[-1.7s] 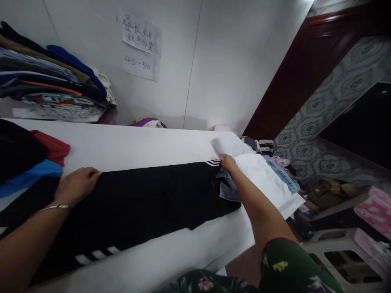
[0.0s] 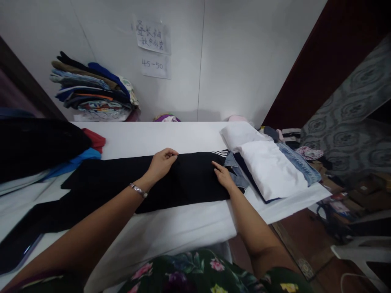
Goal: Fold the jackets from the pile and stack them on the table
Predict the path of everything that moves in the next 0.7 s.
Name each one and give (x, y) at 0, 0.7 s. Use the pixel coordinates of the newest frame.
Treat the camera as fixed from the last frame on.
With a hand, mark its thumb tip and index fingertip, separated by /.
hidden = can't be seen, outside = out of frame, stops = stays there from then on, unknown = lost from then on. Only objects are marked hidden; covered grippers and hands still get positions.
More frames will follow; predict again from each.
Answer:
left hand: (177, 156)/(177, 156) (112, 143)/(112, 134)

